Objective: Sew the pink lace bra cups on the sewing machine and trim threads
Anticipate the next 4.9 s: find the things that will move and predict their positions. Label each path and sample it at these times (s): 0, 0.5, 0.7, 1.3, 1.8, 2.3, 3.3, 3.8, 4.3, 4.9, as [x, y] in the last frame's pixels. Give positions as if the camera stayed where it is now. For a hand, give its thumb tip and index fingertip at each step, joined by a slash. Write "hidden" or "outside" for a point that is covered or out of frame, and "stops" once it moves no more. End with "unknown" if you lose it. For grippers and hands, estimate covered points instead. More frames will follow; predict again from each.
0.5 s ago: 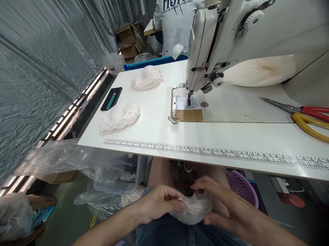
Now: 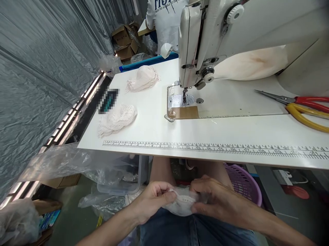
pale pink lace bra cup with mesh lining: [184, 202] [185, 206] [184, 205] [184, 208] [186, 211] [190, 208] [189, 206] [189, 207] [188, 207] [188, 204]
left hand: [177, 194]/[178, 199] [187, 206]/[185, 207] [183, 205]/[179, 204] [183, 207]/[182, 205] [183, 213]/[183, 207] [184, 214]/[183, 211] [183, 204]/[183, 203] [183, 203]/[184, 206] [180, 198]/[183, 204] [187, 204]/[184, 208]
right hand: [192, 208]/[193, 201] [192, 207]/[192, 206] [194, 207]/[192, 204] [197, 213]/[196, 209] [197, 215]/[198, 219] [196, 209]/[202, 215] [190, 203]/[196, 210] [191, 205]/[198, 213] [187, 206]/[197, 216] [187, 205]/[199, 211]

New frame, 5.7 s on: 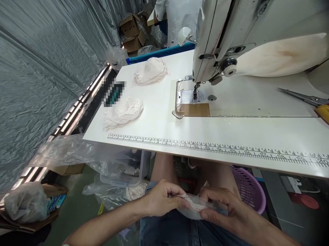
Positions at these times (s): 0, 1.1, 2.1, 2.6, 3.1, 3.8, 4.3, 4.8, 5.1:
pale pink lace bra cup with mesh lining: [195, 206] [188, 208] [205, 206] [207, 221] [204, 217] [211, 208] [211, 201] [213, 211] [211, 207]
left hand: [192, 206]/[192, 210] [190, 207]/[187, 195] [210, 199]/[201, 195] [214, 215]/[205, 210] [214, 211]/[205, 208] [210, 203]/[213, 207] [206, 196]/[209, 200] [217, 194]/[209, 202] [213, 189]/[204, 202]
right hand: [200, 210]/[206, 216] [198, 191]/[204, 199] [212, 199]/[206, 194] [211, 191]/[217, 204] [287, 209]/[278, 210] [220, 205]/[219, 216] [237, 205]/[240, 216] [216, 209]/[218, 217] [215, 210]/[225, 217]

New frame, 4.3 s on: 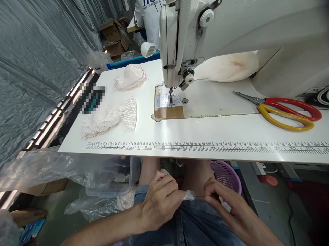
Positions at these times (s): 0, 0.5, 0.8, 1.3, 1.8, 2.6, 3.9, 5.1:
pale pink lace bra cup with mesh lining: [187, 195] [188, 204] [186, 201] [186, 201] [187, 199] [188, 200] [163, 165] [162, 116]
left hand: [182, 192]/[185, 195] [190, 188]/[186, 196] [185, 184]/[181, 198] [184, 188]/[183, 196] [185, 183]/[181, 192] [191, 197]/[185, 195] [170, 142]/[167, 146] [172, 104]/[165, 103]
right hand: [208, 195]/[211, 205] [189, 201]/[193, 209] [189, 203]/[199, 208] [188, 201]/[198, 209] [195, 213]/[198, 213] [188, 195]/[200, 205] [172, 143]/[183, 155] [185, 113]/[174, 113]

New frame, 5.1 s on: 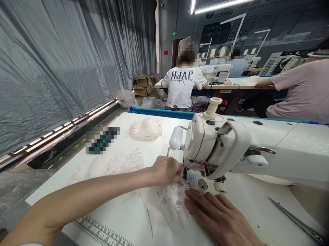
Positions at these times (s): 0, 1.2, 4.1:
pale pink lace bra cup with mesh lining: [170, 198] [178, 185] hidden
left hand: [184, 183]/[176, 177] [177, 178]/[179, 180] unknown
right hand: [202, 213]/[185, 202] [195, 212]/[184, 194] unknown

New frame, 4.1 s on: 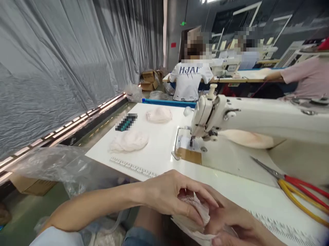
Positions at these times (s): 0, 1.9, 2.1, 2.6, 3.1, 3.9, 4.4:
pale pink lace bra cup with mesh lining: [194, 217] outside outside outside outside outside outside
left hand: [206, 223]/[219, 205] outside [184, 244]/outside outside outside outside outside

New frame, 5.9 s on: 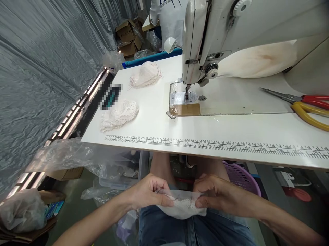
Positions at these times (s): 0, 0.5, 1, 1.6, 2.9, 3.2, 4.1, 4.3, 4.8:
pale pink lace bra cup with mesh lining: [183, 204] [181, 205] [181, 203] [175, 196] [169, 202] [170, 203] [163, 182] stops
left hand: [177, 206]/[170, 203] [176, 205]/[171, 203] [173, 201]/[169, 198] [161, 196]/[153, 192] [160, 201]/[156, 195] [165, 207]/[160, 201] [146, 176]/[137, 177] [145, 180]/[138, 181] [141, 185]/[135, 184]
right hand: [193, 204]/[199, 214] [191, 201]/[199, 212] [194, 201]/[195, 208] [200, 210]/[187, 180] [188, 190]/[186, 184] [180, 217]/[171, 194] [185, 188]/[180, 176] [183, 181]/[178, 180] [184, 181]/[180, 188]

